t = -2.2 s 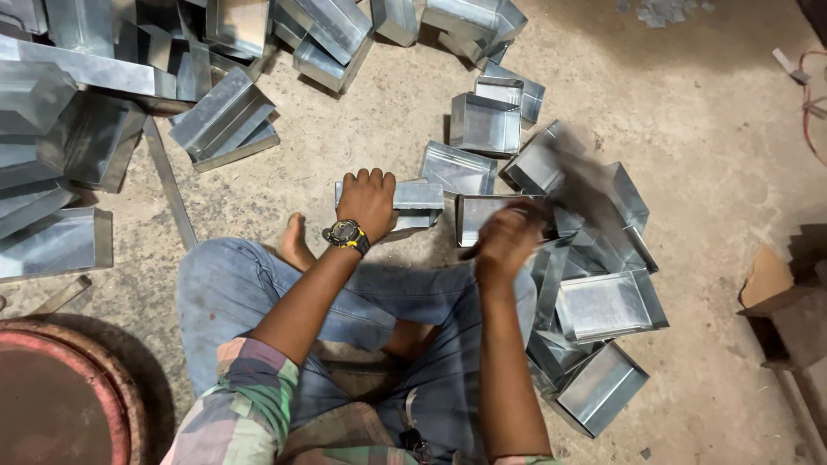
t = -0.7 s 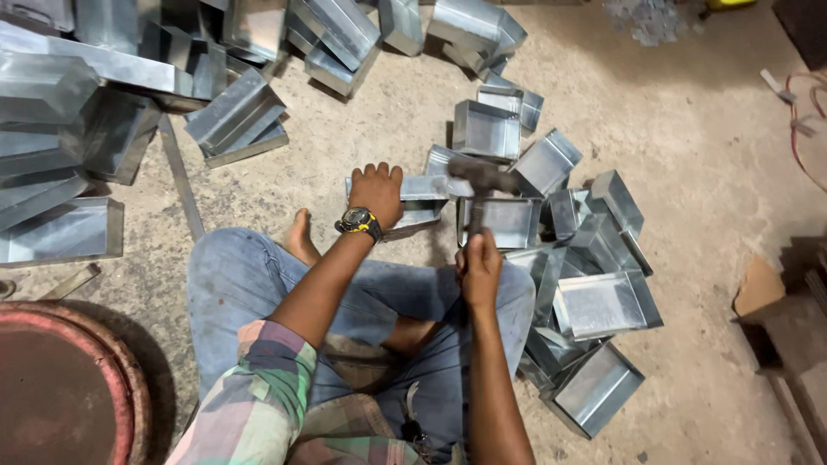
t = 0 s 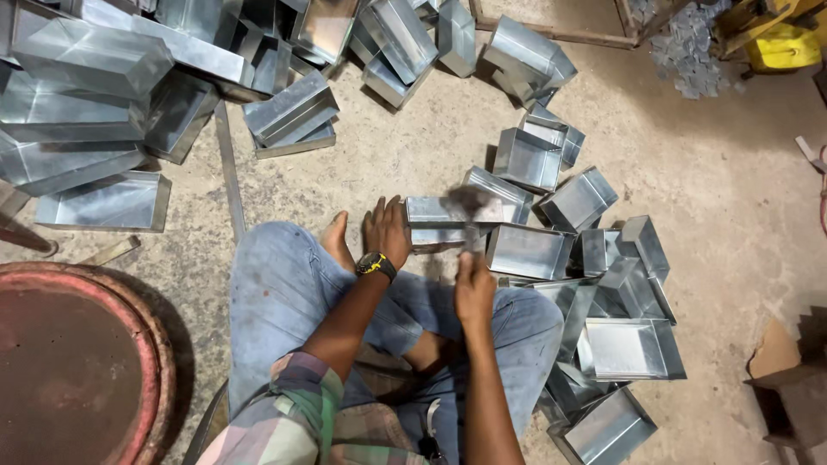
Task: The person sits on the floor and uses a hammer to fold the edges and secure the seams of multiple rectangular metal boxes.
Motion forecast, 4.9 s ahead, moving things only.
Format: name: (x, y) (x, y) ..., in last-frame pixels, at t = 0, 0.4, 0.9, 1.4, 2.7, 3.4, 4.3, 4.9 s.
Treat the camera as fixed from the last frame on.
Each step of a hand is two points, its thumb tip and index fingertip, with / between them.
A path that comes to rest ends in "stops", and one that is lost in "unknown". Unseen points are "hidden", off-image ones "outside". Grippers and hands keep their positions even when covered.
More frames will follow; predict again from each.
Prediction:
ball-peen hammer: (470, 226) (448, 226) (519, 226) (517, 217) (719, 300) (488, 241) (553, 248) (473, 203)
rectangular sheet-metal box: (452, 217) (451, 218) (436, 204) (445, 212) (425, 223) (428, 223) (456, 216) (450, 212)
left hand: (407, 228)/(398, 201) (405, 226)/(396, 197) (418, 196)/(419, 178) (449, 186)/(449, 181) (432, 229)/(431, 209) (429, 223)/(432, 206) (424, 226)/(422, 204) (427, 227)/(416, 204)
right hand: (475, 256)/(471, 255) (445, 258)/(447, 258) (507, 272)/(494, 272) (534, 242)/(535, 236) (636, 303)/(628, 275) (480, 270)/(481, 274) (533, 291)/(529, 281) (477, 245)/(490, 209)

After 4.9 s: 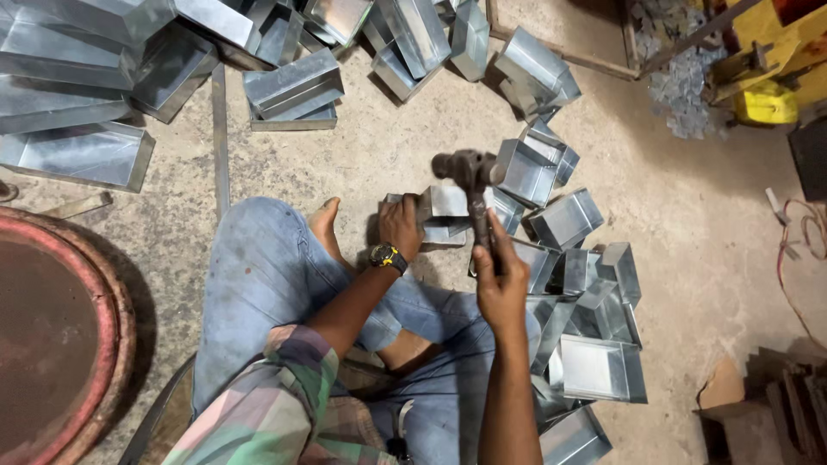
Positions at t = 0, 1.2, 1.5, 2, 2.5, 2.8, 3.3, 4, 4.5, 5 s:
ball-peen hammer: (477, 204) (481, 246) (471, 242) (480, 260) (484, 266) (482, 267) (485, 270) (481, 277) (482, 270) (481, 269)
rectangular sheet-metal box: (446, 211) (430, 220) (431, 213) (410, 203) (414, 205) (416, 189) (363, 120) (319, 163) (287, 194) (287, 194)
left hand: (421, 224)/(413, 199) (399, 229)/(384, 214) (401, 230)/(383, 224) (403, 231)/(410, 256) (406, 238)/(413, 254) (399, 223)/(404, 239) (344, 139)/(332, 158) (285, 91)/(267, 76) (444, 201)/(443, 184) (482, 225)/(479, 223)
right hand: (476, 247)/(493, 213) (469, 286)/(493, 259) (461, 274)/(479, 251) (469, 280)/(484, 266) (472, 284)/(482, 275) (467, 285)/(480, 275) (471, 283)/(484, 275) (465, 294)/(482, 285) (465, 288)/(483, 278) (465, 288)/(484, 277)

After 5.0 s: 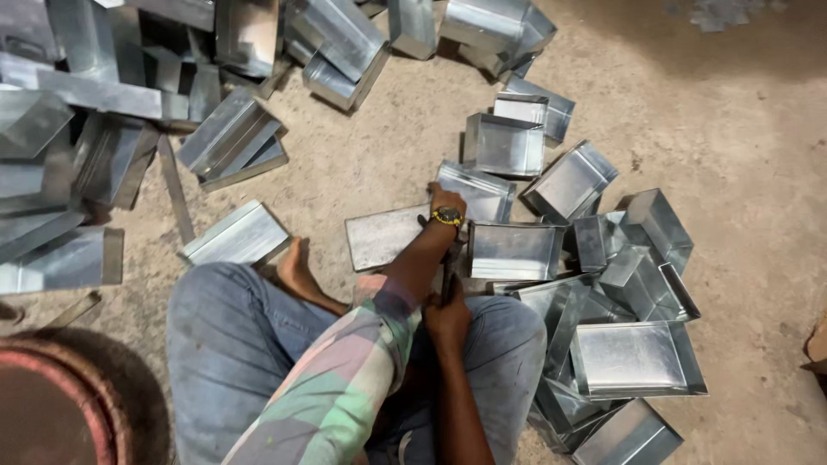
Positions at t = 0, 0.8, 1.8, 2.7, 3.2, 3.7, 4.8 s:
ball-peen hammer: (448, 265) (450, 270) (447, 271) (450, 263) (457, 243) (454, 251) (457, 254)
rectangular sheet-metal box: (476, 194) (388, 233) (374, 231) (387, 214) (378, 239) (371, 236) (376, 206)
left hand: (457, 209)/(456, 207) (362, 240)/(341, 213) (333, 229)/(337, 223) (389, 222)/(373, 170) (381, 252)/(366, 198) (381, 221)/(364, 206) (390, 227)/(381, 172)

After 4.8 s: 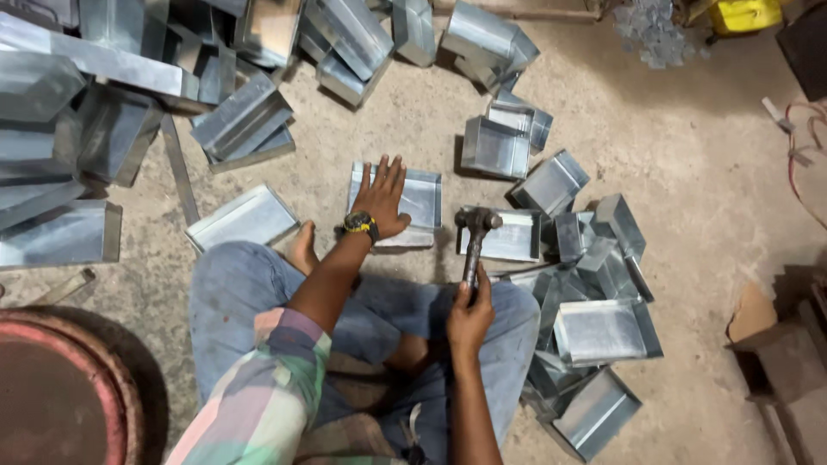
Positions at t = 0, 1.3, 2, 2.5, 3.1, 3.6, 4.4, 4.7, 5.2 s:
ball-peen hammer: (474, 245) (537, 247) (499, 247) (463, 241) (407, 229) (426, 234) (485, 240) (591, 271) (491, 238)
rectangular sheet-metal box: (395, 198) (397, 227) (398, 224) (398, 224) (404, 213) (407, 214) (397, 223) (383, 226) (385, 221)
left hand: (407, 218)/(401, 166) (396, 235)/(397, 211) (389, 224)/(393, 206) (392, 220)/(395, 203) (365, 235)/(353, 210) (363, 220)/(355, 195) (363, 220)/(369, 196) (387, 230)/(392, 211) (387, 218)/(392, 205)
right hand: (464, 284)/(479, 268) (512, 299)/(548, 272) (477, 290)/(502, 260) (460, 279)/(478, 249) (417, 270)/(432, 241) (423, 281)/(440, 250) (479, 292)/(497, 261) (544, 321)/(591, 293) (479, 286)/(496, 257)

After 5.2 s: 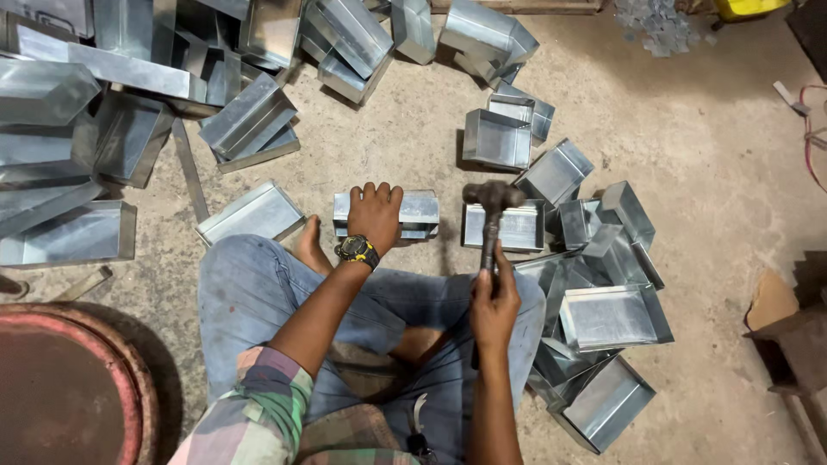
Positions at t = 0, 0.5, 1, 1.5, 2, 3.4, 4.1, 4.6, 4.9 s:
ball-peen hammer: (491, 226) (464, 231) (493, 240) (500, 251) (526, 255) (524, 240) (480, 233) (483, 245) (486, 240)
rectangular sheet-metal box: (388, 213) (386, 216) (385, 217) (191, 166) (162, 158) stops
rectangular sheet-metal box: (503, 225) (503, 225) (503, 225) (503, 225) (507, 228) (404, 204) (402, 198) (405, 214) (395, 217)
left hand: (389, 211)/(394, 197) (391, 212)/(395, 194) (371, 200)/(364, 189) (167, 118)/(99, 112) (477, 255)/(485, 233) (417, 204)/(395, 169) (412, 196)/(396, 162) (379, 187)/(381, 168) (411, 233)/(397, 188)
right hand: (480, 273)/(496, 245) (460, 274)/(473, 248) (483, 272)/(495, 251) (488, 279)/(501, 261) (500, 282)/(521, 268) (501, 287)/(528, 261) (470, 274)/(484, 247) (474, 278)/(490, 255) (476, 279)/(491, 256)

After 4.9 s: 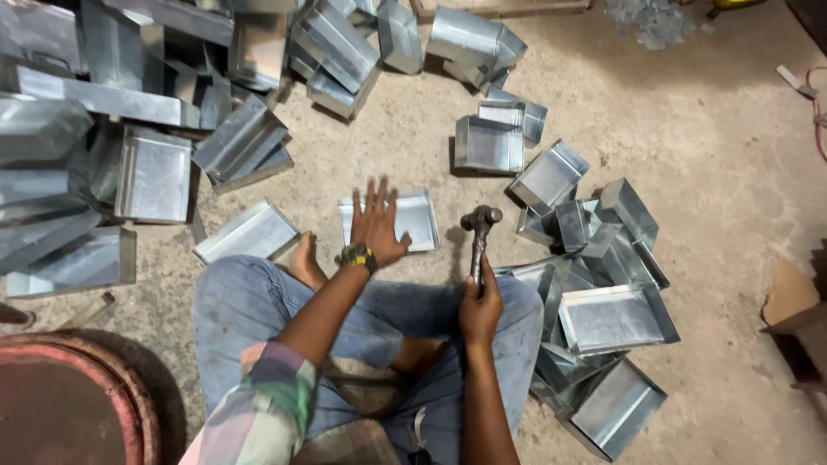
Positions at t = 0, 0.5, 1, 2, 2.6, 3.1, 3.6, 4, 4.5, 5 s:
ball-peen hammer: (479, 242) (490, 240) (520, 245) (458, 228) (561, 229) (487, 224) (537, 258) (430, 219) (439, 172) (385, 214)
rectangular sheet-metal box: (389, 222) (391, 208) (395, 205) (391, 230) (391, 220) (391, 214) (389, 227) (395, 215) (409, 219) (407, 215)
left hand: (405, 237)/(390, 194) (406, 220)/(395, 172) (408, 223)/(399, 175) (400, 228)/(396, 207) (393, 226)/(393, 203) (390, 216)/(390, 202) (346, 232)/(314, 206) (368, 235)/(352, 215) (371, 237)/(359, 213) (373, 234)/(355, 207)
right hand: (471, 281)/(486, 257) (473, 285)/(493, 262) (486, 293)/(515, 266) (454, 264)/(465, 237) (521, 280)/(554, 257) (474, 273)/(492, 247) (508, 304)/(542, 278) (425, 267)/(441, 238) (436, 240)/(456, 194) (404, 261)/(401, 226)

